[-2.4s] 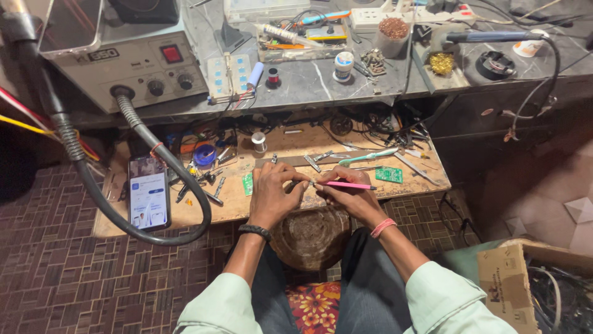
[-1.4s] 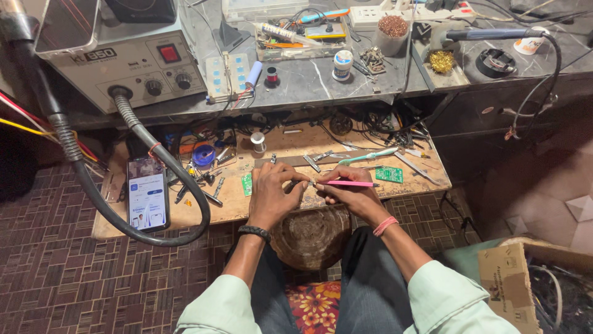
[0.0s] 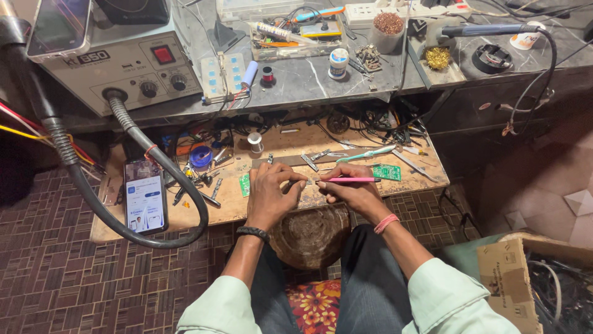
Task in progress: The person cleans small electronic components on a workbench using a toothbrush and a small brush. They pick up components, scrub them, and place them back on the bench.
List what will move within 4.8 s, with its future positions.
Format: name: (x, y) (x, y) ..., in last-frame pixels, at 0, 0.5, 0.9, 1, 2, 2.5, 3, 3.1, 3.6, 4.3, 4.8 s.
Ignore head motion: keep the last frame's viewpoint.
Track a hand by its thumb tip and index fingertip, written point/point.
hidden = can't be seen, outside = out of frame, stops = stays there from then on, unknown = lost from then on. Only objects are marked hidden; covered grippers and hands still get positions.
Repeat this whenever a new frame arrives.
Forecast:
right hand: (321, 184)/(322, 182) (320, 185)/(318, 180) (318, 184)/(318, 182) (319, 184)/(318, 182) (320, 183)/(321, 181) (320, 183)/(322, 181) (326, 180)/(328, 177) (324, 181)/(326, 178) (322, 184)/(322, 182) (327, 174)/(328, 171) (328, 173)/(330, 170)

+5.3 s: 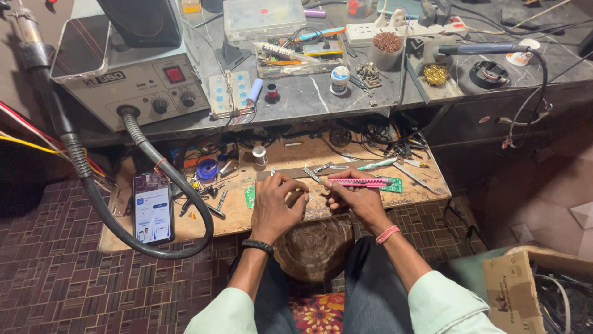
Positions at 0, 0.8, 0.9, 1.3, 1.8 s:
right hand: (328, 184)/(330, 182) (326, 189)/(325, 183) (325, 190)/(322, 185) stops

